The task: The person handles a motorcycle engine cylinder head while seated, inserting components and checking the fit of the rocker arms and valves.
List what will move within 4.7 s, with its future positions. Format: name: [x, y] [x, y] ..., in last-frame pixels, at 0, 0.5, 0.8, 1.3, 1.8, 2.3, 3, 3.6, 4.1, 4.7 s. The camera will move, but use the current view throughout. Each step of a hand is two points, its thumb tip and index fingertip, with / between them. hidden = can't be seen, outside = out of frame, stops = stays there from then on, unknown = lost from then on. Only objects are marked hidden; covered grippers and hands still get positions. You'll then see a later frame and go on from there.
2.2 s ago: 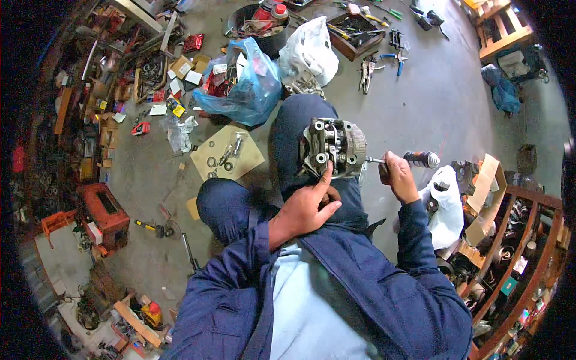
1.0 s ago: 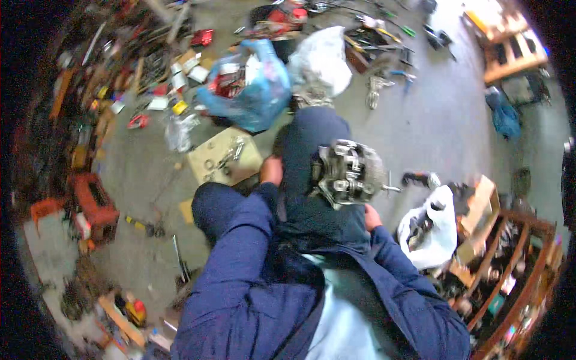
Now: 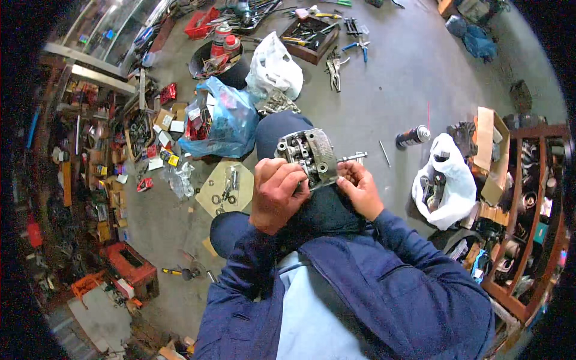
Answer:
motorcycle cylinder head: [308, 158] [307, 158] [302, 155] [302, 154] [302, 160] [300, 160] [300, 163] [297, 165] [315, 167] [306, 165]
flat steel wrench: [360, 159] [360, 159] [360, 159] [360, 159] [360, 159] [360, 159] [360, 159] [360, 159] [366, 160] [377, 162]
small steel rocker arm: [303, 175] [301, 176] [302, 175] [302, 176] [295, 178] [293, 180] [289, 186] [285, 192] hidden hidden
left hand: [303, 181]/[303, 176] [303, 178]/[301, 172] [299, 180]/[298, 176] [300, 183]/[299, 178] [296, 181]/[289, 170] [292, 183]/[286, 172] [294, 186]/[285, 179] [287, 193]/[276, 183] [302, 204]/[289, 193] [298, 195]/[288, 185]
right hand: [338, 181]/[337, 166] [334, 188]/[339, 179] [319, 187]/[320, 175] [312, 193]/[309, 180] [345, 177]/[351, 175] [358, 162]/[363, 160] [359, 168]/[366, 162] [348, 152]/[343, 132] [363, 154]/[367, 152] [371, 178]/[380, 143]

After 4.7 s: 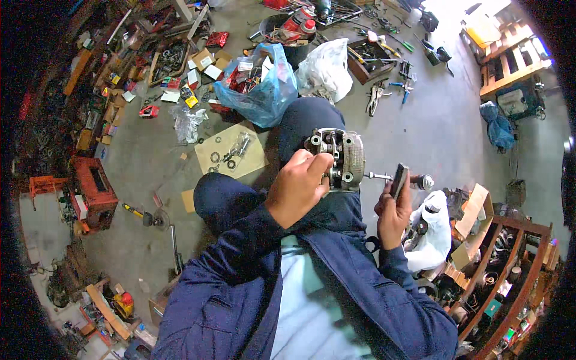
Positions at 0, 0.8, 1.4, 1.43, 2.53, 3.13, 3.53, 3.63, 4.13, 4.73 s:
flat steel wrench: [399, 182] [390, 180] [375, 180] [375, 180] [400, 187] [393, 188] [410, 188] [422, 191] [382, 192] hidden
left hand: [327, 180]/[328, 165] [324, 180]/[327, 166] [320, 183]/[323, 170] [320, 182]/[322, 169] [319, 182]/[317, 168] [320, 178]/[313, 155] [321, 177]/[317, 156] [321, 177]/[317, 157] [319, 175]/[315, 155] [328, 197]/[328, 158]
right hand: [386, 194]/[404, 169] [376, 197]/[397, 167] [360, 191]/[381, 164] [360, 191]/[381, 165] [379, 199]/[400, 174] [381, 201]/[402, 175] [390, 200]/[411, 178] [394, 199]/[413, 183] [375, 202]/[398, 177] [348, 203]/[360, 189]

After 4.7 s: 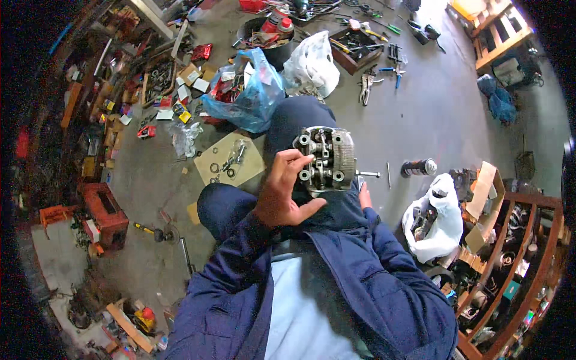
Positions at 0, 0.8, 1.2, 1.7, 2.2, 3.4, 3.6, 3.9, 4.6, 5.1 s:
motorcycle cylinder head: [326, 159] [324, 159] [323, 156] [323, 157] [324, 157] [334, 180] [333, 180] [333, 180] [333, 179] [333, 175]
left hand: [319, 197]/[311, 157] [320, 193]/[316, 156] [319, 190]/[314, 156] [321, 183]/[310, 148] [324, 191]/[301, 141] [332, 211]/[316, 153] [332, 211]/[317, 153] [332, 211]/[318, 155] [333, 210]/[315, 150] [331, 207]/[314, 145]
right hand: [353, 196]/[364, 181] [369, 171]/[371, 179] [369, 168]/[365, 172] [371, 167]/[366, 168] [373, 169]/[371, 166] [352, 190]/[350, 178] [352, 192]/[350, 181] [355, 194]/[352, 182] [350, 190]/[345, 171] [354, 184]/[347, 170]

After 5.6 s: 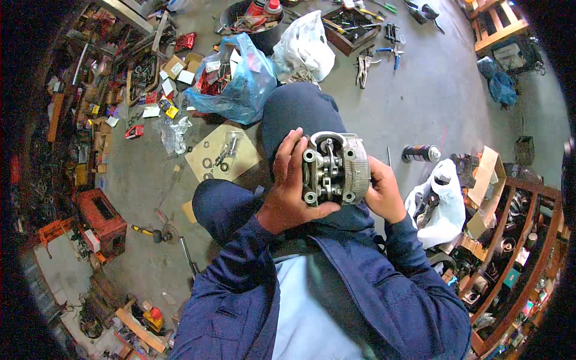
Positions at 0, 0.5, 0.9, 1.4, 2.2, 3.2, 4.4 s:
motorcycle cylinder head: [335, 169] [331, 169] [328, 169] [327, 170] [330, 168] [332, 164] [317, 122]
left hand: [335, 205]/[305, 137] [333, 209]/[320, 174] [328, 208]/[312, 174] [321, 204]/[314, 175] [322, 202]/[308, 175] [324, 195]/[309, 169] [299, 147]/[292, 83]
right hand: [354, 177]/[348, 164] [354, 173]/[346, 161] [351, 181]/[346, 164] [353, 179]/[349, 166] [353, 177]/[349, 162] [353, 166]/[345, 155] [336, 126]/[328, 107]

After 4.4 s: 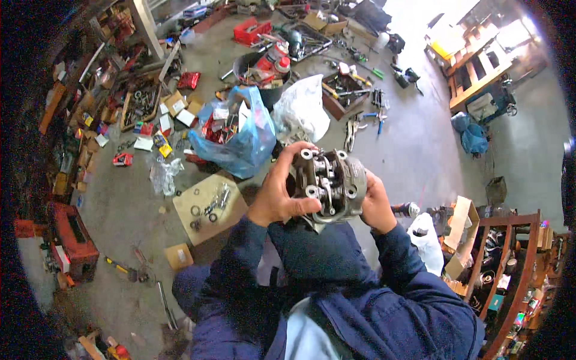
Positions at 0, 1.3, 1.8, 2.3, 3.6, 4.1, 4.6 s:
motorcycle cylinder head: [329, 185] [331, 217] [327, 219] [326, 220] [323, 219] [323, 219] [318, 220]
long silver bolt: hidden [312, 189] [302, 186] [302, 187] [299, 184] [300, 185] hidden
left hand: [320, 208]/[311, 148] [332, 248]/[301, 174] [329, 247]/[293, 171] [327, 247]/[290, 172] [320, 249]/[284, 165] [321, 248]/[282, 163] [308, 253]/[299, 183]
right hand: [343, 189]/[336, 172] [329, 187]/[326, 179] [320, 188]/[321, 178] [319, 186]/[319, 175] [312, 184]/[313, 173] [307, 181]/[312, 170] [337, 232]/[338, 202]

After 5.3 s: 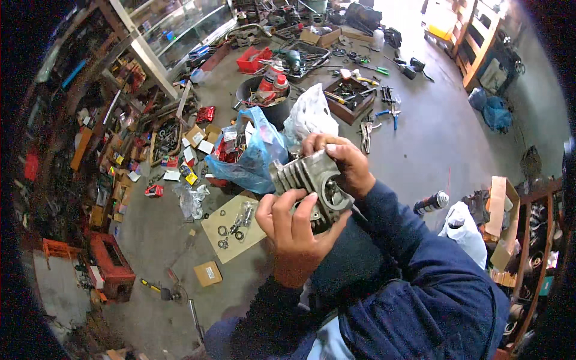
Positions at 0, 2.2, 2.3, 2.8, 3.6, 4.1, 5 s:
left hand: [337, 211]/[311, 194] [341, 222]/[314, 170] [343, 219]/[309, 162] [343, 225]/[316, 168] [343, 222]/[312, 171] [342, 221]/[311, 169] [332, 219]/[284, 158]
right hand: [332, 147]/[323, 159] [283, 156]/[279, 166] [285, 158]/[279, 165] [284, 159]/[282, 170] [283, 157]/[277, 169] [282, 157]/[276, 171] [342, 162]/[323, 155]

